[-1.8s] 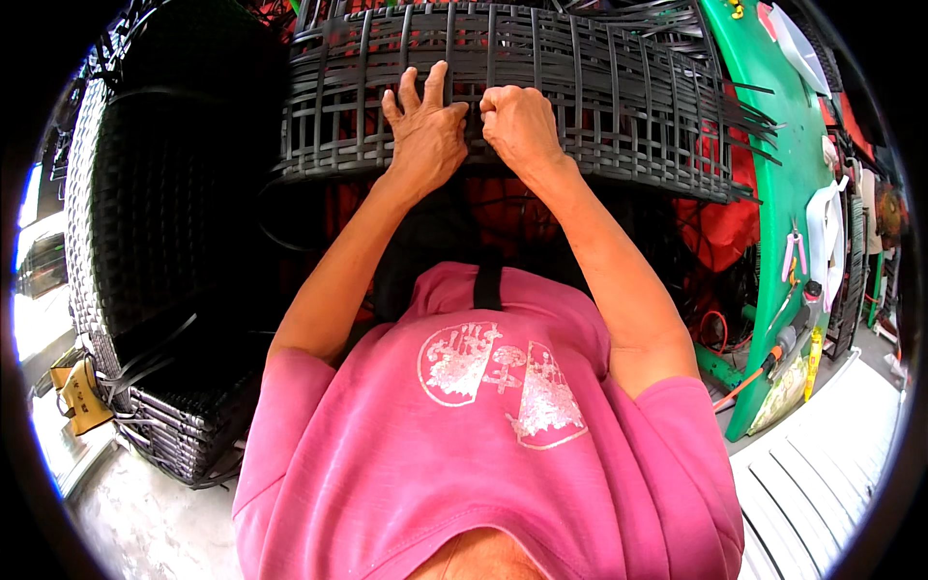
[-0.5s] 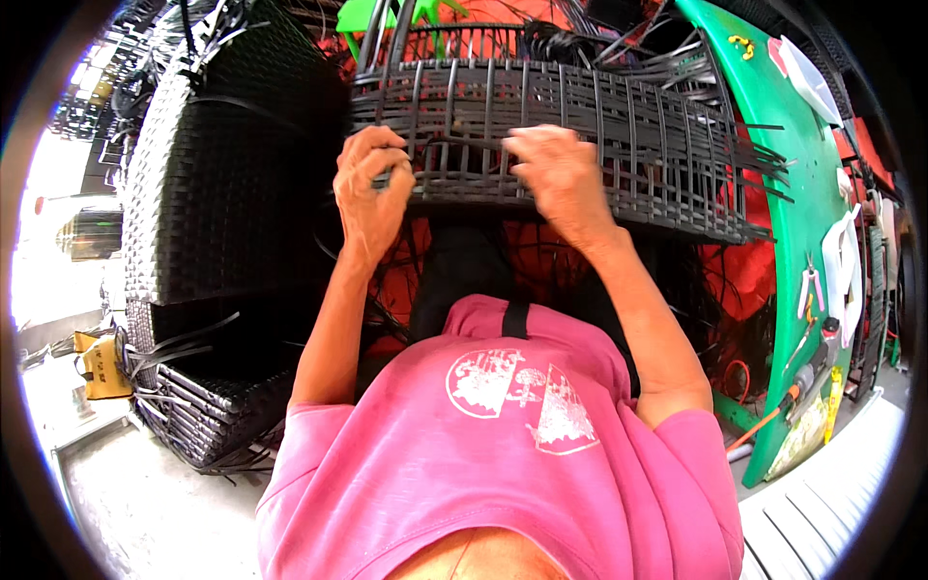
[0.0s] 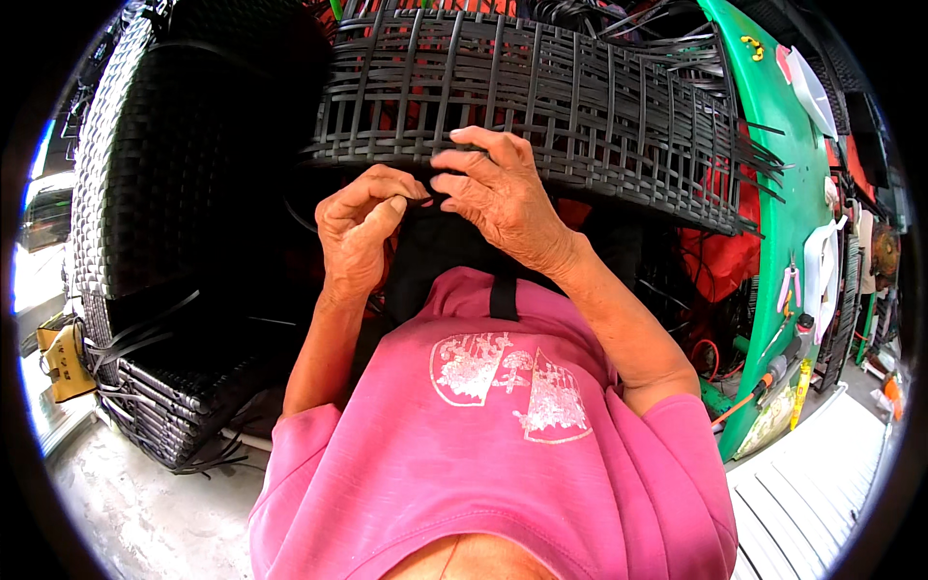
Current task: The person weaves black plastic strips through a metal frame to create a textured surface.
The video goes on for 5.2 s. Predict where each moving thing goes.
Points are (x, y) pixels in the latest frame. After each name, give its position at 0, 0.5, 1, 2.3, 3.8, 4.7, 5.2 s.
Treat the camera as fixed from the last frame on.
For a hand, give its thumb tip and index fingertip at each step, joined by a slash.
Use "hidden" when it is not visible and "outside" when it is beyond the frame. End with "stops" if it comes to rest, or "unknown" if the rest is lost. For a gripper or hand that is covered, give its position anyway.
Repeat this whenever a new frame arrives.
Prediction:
black plastic weaving strip: (422, 200) (486, 128) (444, 115) (389, 105) (363, 106) (307, 118) (225, 118)
left hand: (405, 201)/(414, 198) (447, 128)/(455, 115) (435, 117)/(434, 113) (359, 115)/(367, 103) (343, 124)/(351, 107) (307, 121)/(309, 127) (173, 120)/(173, 125)
right hand: (449, 197)/(455, 183) (506, 121)/(517, 129) (458, 122)/(453, 103) (411, 96)/(428, 100) (369, 102)/(371, 104) (414, 132)/(409, 104) (433, 154)/(428, 114)

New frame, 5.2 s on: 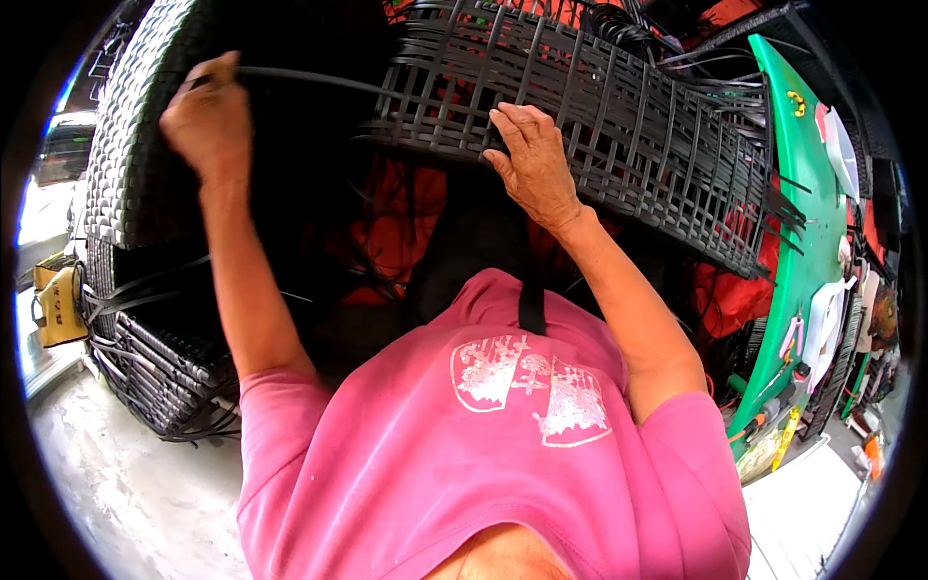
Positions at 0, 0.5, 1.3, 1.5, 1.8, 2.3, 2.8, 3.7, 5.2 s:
black plastic weaving strip: (283, 74) (152, 117) (246, 40) (259, 152) (338, 117) (307, 185) (249, 253) (398, 230) (310, 142)
right hand: (491, 154)/(497, 114) (487, 153)/(491, 122) (473, 150)/(483, 127) (486, 159)/(491, 143) (478, 152)/(486, 123) (484, 149)/(489, 126) (491, 150)/(496, 125) (469, 147)/(479, 128) (464, 148)/(468, 128)

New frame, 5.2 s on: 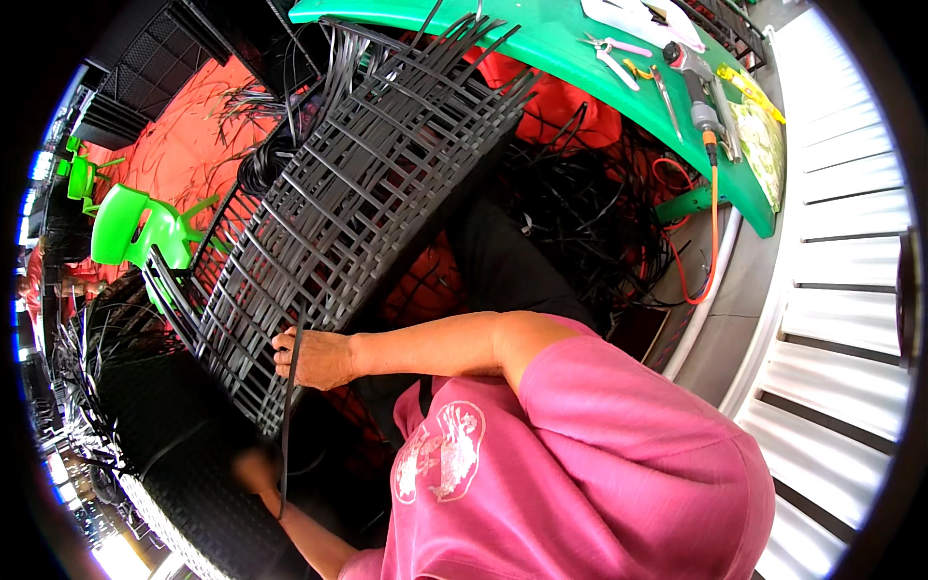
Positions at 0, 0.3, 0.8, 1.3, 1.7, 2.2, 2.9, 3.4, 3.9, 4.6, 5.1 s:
black plastic weaving strip: (286, 435) (287, 427) (285, 427) (277, 427) (287, 438) (328, 364) (324, 384) (368, 455) (397, 493) (262, 535) (324, 491)
left hand: (249, 450)/(253, 452) (260, 453)/(260, 458) (258, 448)/(255, 454) (256, 442)/(266, 449) (261, 453)/(256, 444) (395, 443)/(398, 455) (379, 306)/(346, 277) (293, 440)/(260, 449) (374, 494)/(379, 490) (277, 489)/(271, 481) (385, 496)/(360, 488)
right hand: (302, 377)/(288, 368) (303, 374)/(300, 364) (303, 377)/(297, 366) (303, 378)/(295, 368) (306, 377)/(294, 369) (421, 242)/(406, 214) (442, 225)/(405, 194) (419, 271)/(389, 278) (478, 321)/(478, 320) (301, 333)/(288, 329) (210, 356)/(212, 348)

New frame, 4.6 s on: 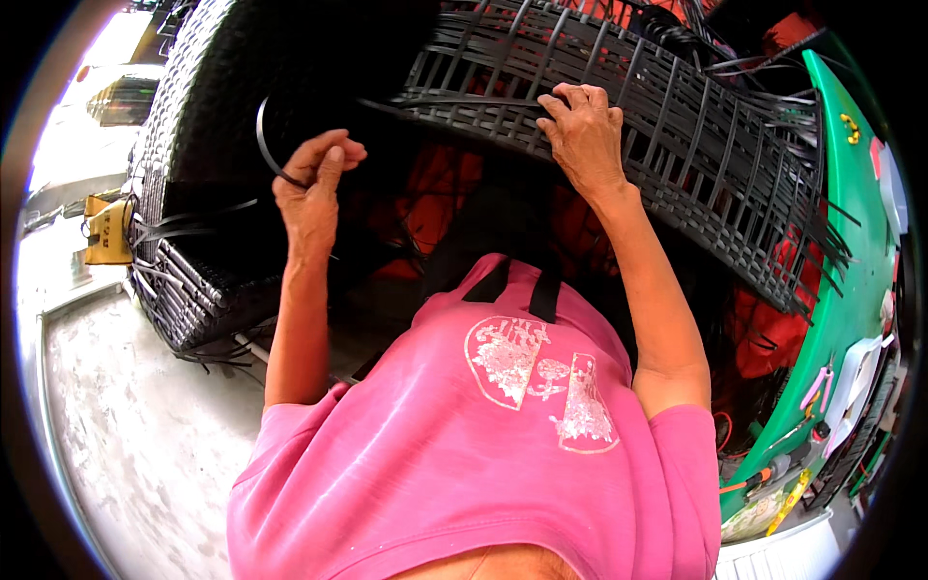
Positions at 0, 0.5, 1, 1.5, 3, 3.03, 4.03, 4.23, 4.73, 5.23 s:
black plastic weaving strip: (270, 157) (348, 196) (372, 191) (463, 230) hidden hidden hidden hidden hidden hidden
left hand: (339, 146)/(346, 133) (371, 264)/(366, 232) (418, 330)/(413, 285) (424, 126)/(409, 76) (691, 244)/(718, 201) (691, 243)/(720, 199) (652, 222)/(679, 160) (639, 214)/(665, 155) (591, 189)/(608, 126) (536, 142)/(528, 79)
right hand: (547, 119)/(548, 102) (495, 13)/(504, 14) (375, 302)/(356, 301) (700, 272)/(738, 246) (712, 259)/(758, 234) (726, 259)/(766, 237) (740, 262)/(775, 248) (670, 234)/(714, 195) (629, 211)/(662, 171) (574, 181)/(590, 138)

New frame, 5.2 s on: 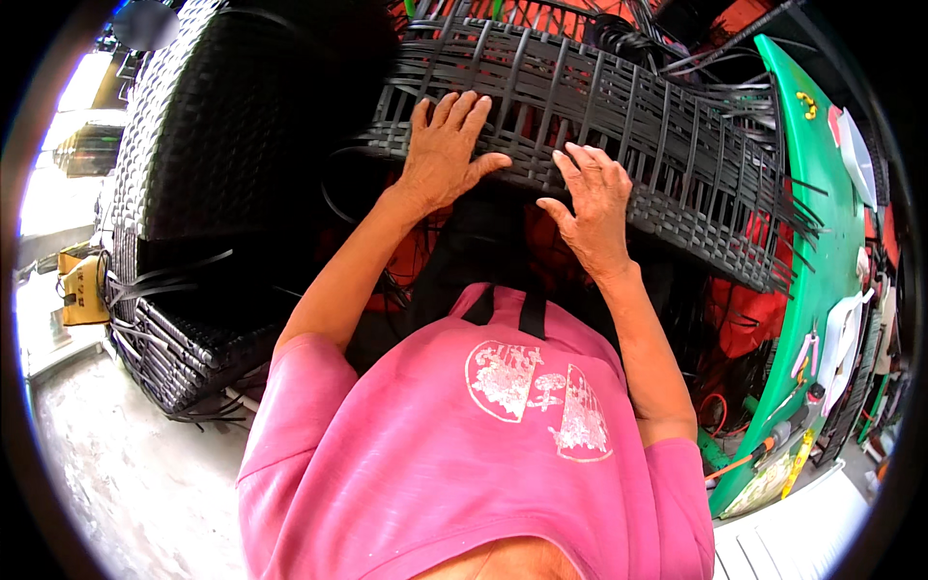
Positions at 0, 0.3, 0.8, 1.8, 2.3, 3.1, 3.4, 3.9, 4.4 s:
black plastic weaving strip: hidden hidden hidden hidden hidden (616, 321) (646, 368) (666, 386) (728, 358)
tied bundle of black plastic strips: (708, 353) (708, 353) (708, 353) (708, 353) (708, 353) (679, 335) (722, 385) (741, 398) (741, 398)
left hand: (507, 167)/(494, 104) (468, 160)/(452, 113) (418, 160)/(411, 117) (460, 174)/(450, 117) (433, 173)/(427, 111) (426, 178)/(429, 116) (521, 181)/(532, 134) (658, 285)/(683, 279) (692, 412)/(703, 384)
right hand: (547, 201)/(560, 158) (542, 198)/(547, 158) (540, 200)/(546, 161) (656, 343)/(662, 342) (621, 374)/(643, 376) (609, 316)/(612, 316) (644, 362)/(637, 365) (665, 388)/(658, 397) (722, 407)/(708, 413)

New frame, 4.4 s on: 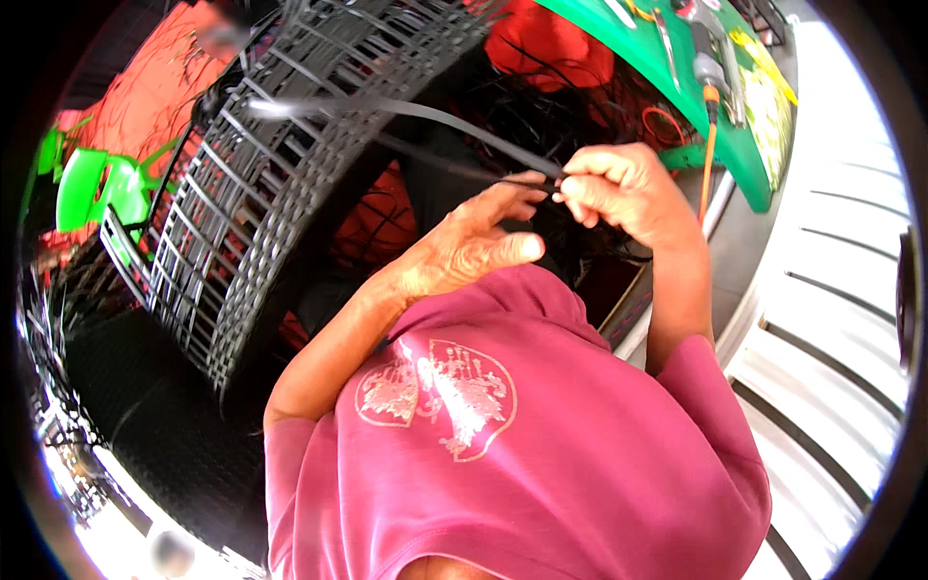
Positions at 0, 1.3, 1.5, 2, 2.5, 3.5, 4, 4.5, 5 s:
black plastic weaving strip: (500, 145) (426, 230) (449, 199) (470, 155) outside outside outside outside (432, 3)
left hand: (532, 238)/(533, 183) (474, 229)/(504, 258) (494, 188)/(526, 199) (495, 151)/(542, 165) (448, 56)/(458, 39) outside/(449, 0) outside/(427, 19) (433, 5)/(423, 10) outside
right hand: (566, 179)/(569, 198) (550, 93)/(512, 151) (500, 84)/(492, 119) (446, 159)/(434, 144) (497, 7)/(505, 18) outside outside outside (459, 3)/(443, 7)

